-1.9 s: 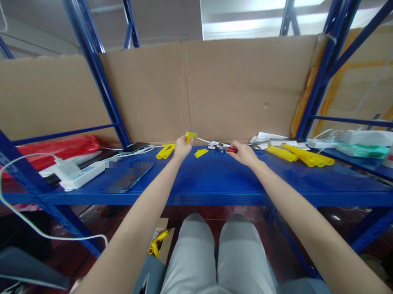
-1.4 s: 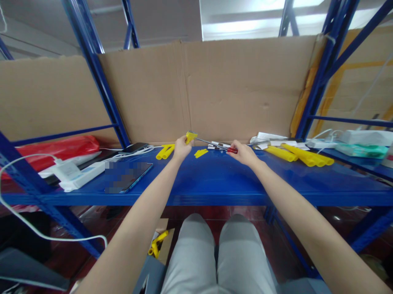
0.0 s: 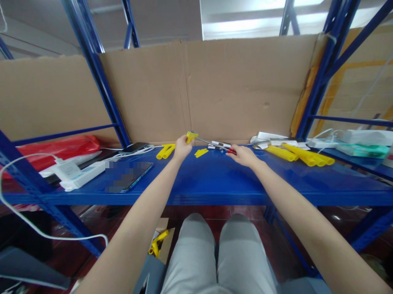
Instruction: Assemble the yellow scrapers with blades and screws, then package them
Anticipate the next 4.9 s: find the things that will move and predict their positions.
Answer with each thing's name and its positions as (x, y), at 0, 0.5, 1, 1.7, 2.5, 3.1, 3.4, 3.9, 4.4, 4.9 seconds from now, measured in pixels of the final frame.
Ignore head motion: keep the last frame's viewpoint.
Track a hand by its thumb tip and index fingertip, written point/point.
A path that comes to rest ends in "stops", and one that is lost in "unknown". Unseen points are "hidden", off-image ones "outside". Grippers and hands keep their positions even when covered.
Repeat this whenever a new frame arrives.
yellow T-shaped scraper: (190, 138) (189, 138) (190, 138) (191, 142) (188, 146) (191, 138) (193, 140) (197, 159) (195, 161) (194, 161)
red-handled screwdriver: (223, 148) (223, 148) (223, 148) (225, 151) (223, 157) (225, 152) (225, 152) (236, 155) (233, 158) (233, 158)
left hand: (193, 140)/(193, 140) (193, 140)/(192, 137) (193, 141)/(193, 138) (194, 145)/(193, 143) (191, 147)/(191, 146) (194, 141)/(194, 139) (196, 141)/(196, 140) (206, 159)/(210, 151) (205, 161)/(208, 155) (205, 161)/(208, 157)
right hand: (227, 153)/(229, 153) (227, 153)/(229, 152) (227, 154)/(229, 151) (226, 156)/(229, 155) (223, 157)/(227, 163) (225, 156)/(232, 154) (226, 156)/(231, 156) (238, 157)/(240, 157) (234, 158)/(234, 152) (228, 152)/(222, 151)

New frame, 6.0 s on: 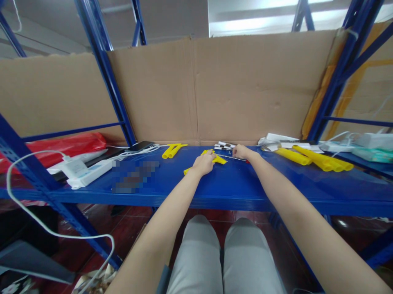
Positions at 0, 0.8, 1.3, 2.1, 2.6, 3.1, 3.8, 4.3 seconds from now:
yellow T-shaped scraper: (201, 162) (201, 162) (200, 161) (199, 161) (197, 161) (199, 161) (204, 148) (204, 164)
left hand: (213, 162)/(217, 158) (214, 162)/(218, 156) (214, 161)/(217, 155) (212, 160)/(215, 153) (211, 160)/(215, 153) (213, 158)/(219, 152) (206, 141)/(205, 132) (207, 154)/(207, 148)
right hand: (235, 156)/(232, 157) (223, 155)/(220, 157) (227, 155)/(218, 157) (228, 153)/(217, 155) (225, 155)/(217, 159) (226, 150)/(217, 147) (243, 151)/(238, 150) (239, 152)/(236, 152)

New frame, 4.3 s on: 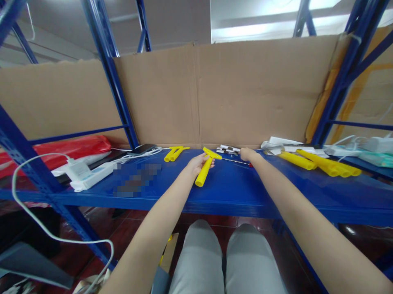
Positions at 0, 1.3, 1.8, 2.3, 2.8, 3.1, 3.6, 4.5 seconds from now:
left hand: (209, 158)/(209, 151) (211, 159)/(211, 152) (213, 160)/(213, 153) (217, 161)/(219, 154) (216, 160)/(218, 152) (218, 158)/(220, 151) (219, 158)/(221, 153) (213, 155)/(214, 148)
right hand: (241, 156)/(239, 155) (240, 155)/(238, 155) (235, 149)/(233, 150) (220, 154)/(221, 153) (219, 154)/(219, 155) (220, 154)/(220, 156) (219, 152)/(219, 154) (223, 147)/(223, 148)

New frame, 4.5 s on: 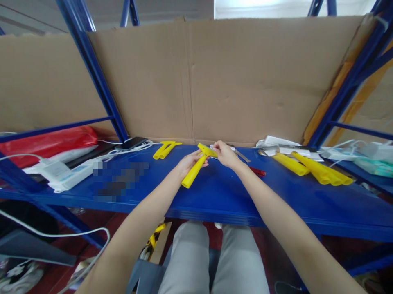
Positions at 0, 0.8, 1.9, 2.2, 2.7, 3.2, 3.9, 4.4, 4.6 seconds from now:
yellow T-shaped scraper: (197, 167) (207, 167) (209, 172) (209, 171) (209, 170) (208, 172) stops
left hand: (203, 156)/(206, 148) (212, 157)/(214, 149) (217, 161)/(220, 151) (217, 160)/(221, 152) (217, 160)/(219, 151) (216, 160)/(219, 151) (215, 161)/(218, 152) (215, 164)/(218, 156) (215, 164)/(217, 155)

